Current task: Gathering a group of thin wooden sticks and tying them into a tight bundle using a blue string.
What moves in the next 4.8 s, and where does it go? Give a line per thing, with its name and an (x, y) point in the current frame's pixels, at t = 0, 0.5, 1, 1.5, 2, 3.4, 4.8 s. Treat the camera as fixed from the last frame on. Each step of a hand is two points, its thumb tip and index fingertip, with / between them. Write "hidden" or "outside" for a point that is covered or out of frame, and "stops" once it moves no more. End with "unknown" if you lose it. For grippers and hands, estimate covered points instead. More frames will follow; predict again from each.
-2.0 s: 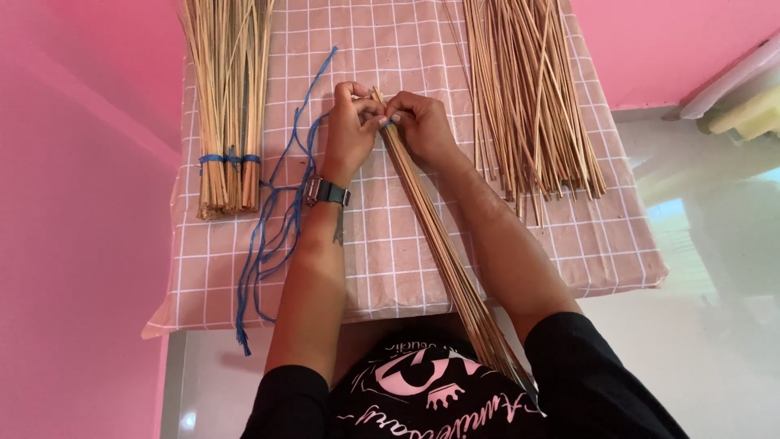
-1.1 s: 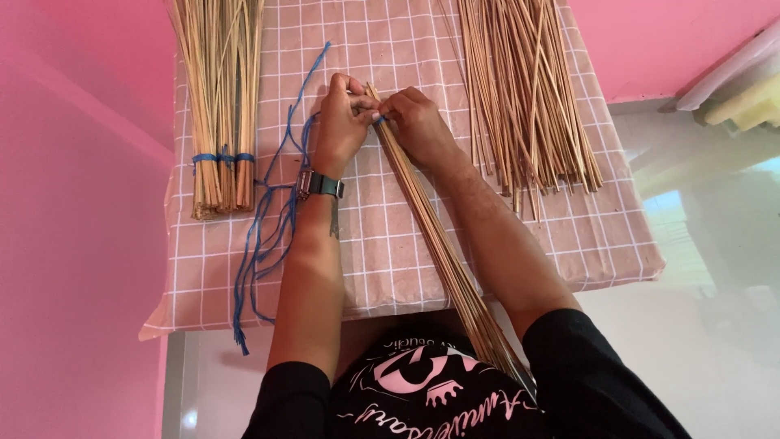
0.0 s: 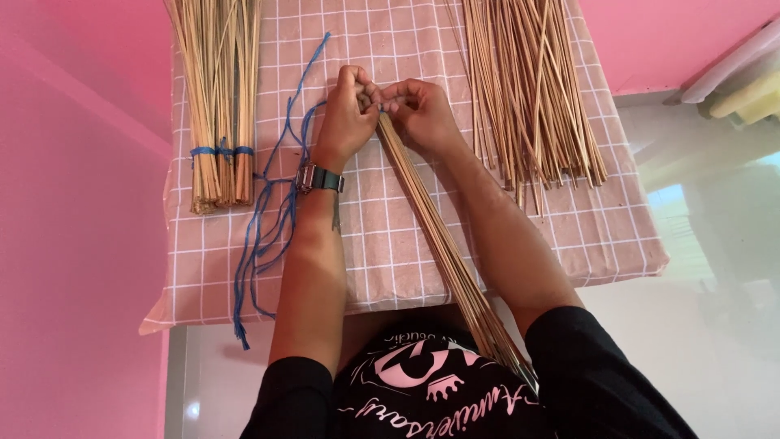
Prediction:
stick bundle tied with blue string: (441, 241) (442, 243) (442, 241) (440, 240) (441, 242) (441, 239) outside
left hand: (375, 105)/(369, 85) (375, 104)/(366, 91) (374, 106)/(383, 98) (373, 110)/(378, 108) (376, 109)/(381, 106) (358, 102)/(368, 93) (45, 199)/(77, 94)
right hand: (387, 105)/(379, 99) (382, 105)/(378, 103) (384, 105)/(384, 111) (388, 109)/(385, 111) (384, 109)/(388, 106) (410, 96)/(394, 86) (438, 18)/(440, 11)

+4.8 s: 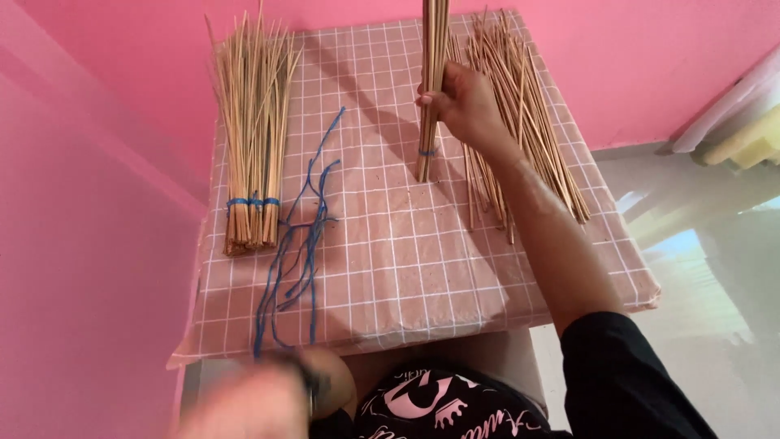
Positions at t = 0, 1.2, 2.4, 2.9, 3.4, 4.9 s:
stick bundle tied with blue string: (433, 67) (443, 74) (436, 103) (448, 109) (451, 118) (426, 123)
left hand: (170, 211)/(196, 151) (419, 196)/(397, 158) (381, 184)/(371, 154) (392, 201)/(404, 195) (411, 219)/(415, 215) (454, 248)/(439, 215)
right hand: (426, 95)/(428, 89) (415, 116)/(432, 104) (420, 165)/(428, 143) (429, 148)/(432, 127) (442, 120)/(441, 111) (430, 125)/(410, 128)

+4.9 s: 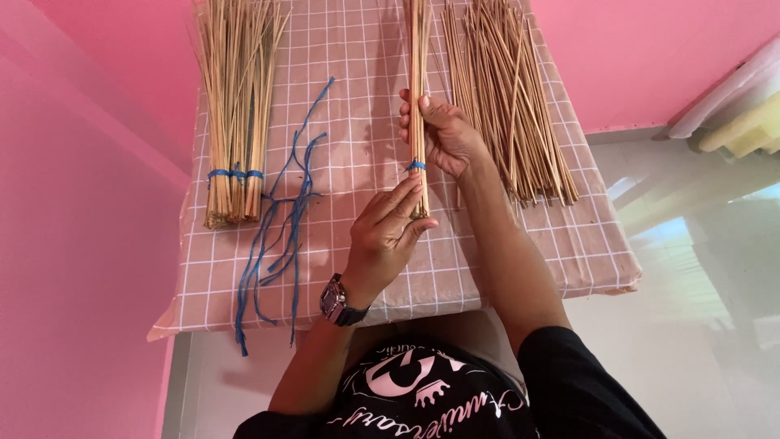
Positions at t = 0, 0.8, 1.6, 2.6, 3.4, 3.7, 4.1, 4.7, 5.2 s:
stick bundle tied with blue string: (418, 91) (425, 60) (429, 56) (394, 61) (358, 59) (154, 68) (198, 110) (210, 108) (203, 114)
pile of loose wooden sticks: (508, 104) (508, 104) (508, 104) (508, 104) (508, 104) (508, 104) (508, 104) (508, 104) (491, 98)
left hand: (442, 222)/(427, 188) (384, 197)/(376, 174) (398, 183)/(389, 151) (347, 144)/(324, 111) (353, 132)/(335, 84) (173, 111)/(177, 87) (189, 161)/(197, 145) (213, 124)/(211, 155) (173, 126)/(175, 133)
right hand: (423, 96)/(402, 98) (403, 110)/(412, 82) (396, 105)/(413, 82) (376, 133)/(387, 116) (402, 104)/(386, 81) (468, 74)/(466, 61) (491, 69)/(493, 55) (524, 75)/(540, 62) (451, 131)/(530, 100)

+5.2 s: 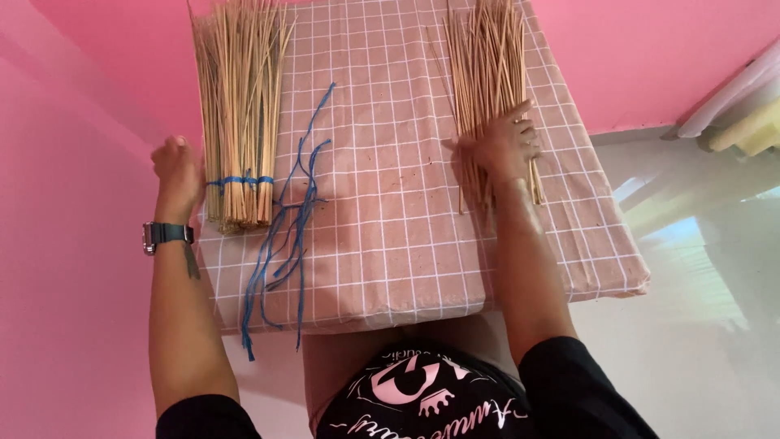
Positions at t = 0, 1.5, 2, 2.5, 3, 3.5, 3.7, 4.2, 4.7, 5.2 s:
pile of loose wooden sticks: (492, 104) (521, 97) (354, 132) (333, 138) (332, 134) (327, 129) (323, 126) (327, 126) (324, 127) (429, 112)
left hand: (180, 137)/(183, 142) (333, 254)/(357, 218) (379, 231)/(372, 220) (362, 236)/(354, 225) (363, 234)/(355, 227) (358, 238)/(353, 226) (356, 237)/(350, 227) (357, 237)/(350, 222) (355, 239)/(350, 222) (446, 200)/(447, 202)
right hand: (454, 136)/(534, 103) (501, 111)/(498, 105) (386, 158)/(373, 148) (573, 125)/(621, 99) (554, 185)/(563, 164) (349, 212)/(351, 201) (454, 132)/(453, 115) (495, 127)/(489, 106) (531, 101)/(543, 84) (461, 89)/(459, 92)

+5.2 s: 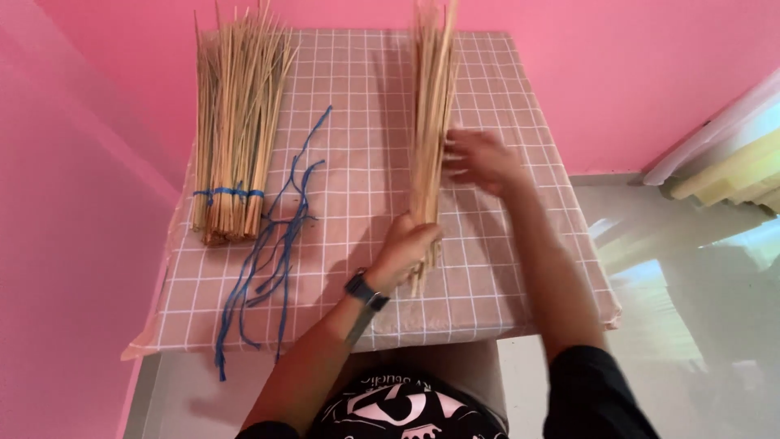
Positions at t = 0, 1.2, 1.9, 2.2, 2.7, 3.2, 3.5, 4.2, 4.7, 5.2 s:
pile of loose wooden sticks: (429, 146) (498, 142) stops
handful of wooden sticks: hidden hidden hidden hidden (521, 125) (529, 121) (546, 122) (515, 128) (431, 140) (421, 145)
single thin wooden stick: hidden hidden hidden hidden hidden hidden hidden (477, 107) (371, 118) (368, 132)
left hand: (439, 230)/(438, 232) (401, 219)/(388, 190) (389, 224)/(386, 199) (381, 224)/(380, 199) (379, 225)/(385, 205) (457, 240)/(469, 209) (494, 209)/(468, 175) (493, 150)/(497, 128) (368, 164)/(370, 150) (373, 180)/(369, 165)
right hand: (456, 128)/(453, 129) (476, 161)/(511, 134) (486, 153)/(504, 152) (502, 145)/(512, 150) (517, 146)/(519, 148) (525, 148)/(525, 149) (537, 139)/(536, 136) (488, 138)/(497, 133) (419, 139)/(421, 130) (412, 157)/(408, 152)

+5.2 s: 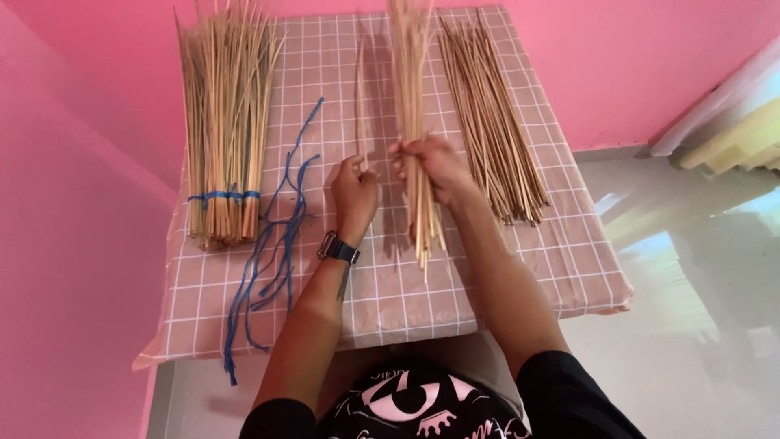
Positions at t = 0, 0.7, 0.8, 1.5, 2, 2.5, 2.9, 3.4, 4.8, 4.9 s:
single thin wooden stick: (360, 122) (365, 141) (365, 141) (371, 137) stops
single thin wooden stick: hidden hidden hidden hidden (397, 136) (367, 126) (357, 128) (362, 134) (375, 134) (375, 133)
left hand: (368, 171)/(363, 156) (377, 184)/(375, 171) (377, 183)/(375, 171) (396, 175)/(394, 179) (402, 180)/(394, 168) (384, 175)/(377, 160) (365, 173)/(362, 167) (379, 187)/(373, 172) (383, 198)/(381, 202) (383, 199)/(382, 206)
right hand: (406, 145)/(401, 140) (401, 155)/(407, 150) (401, 156)/(407, 150) (396, 159)/(403, 155) (401, 154)/(408, 149) stops

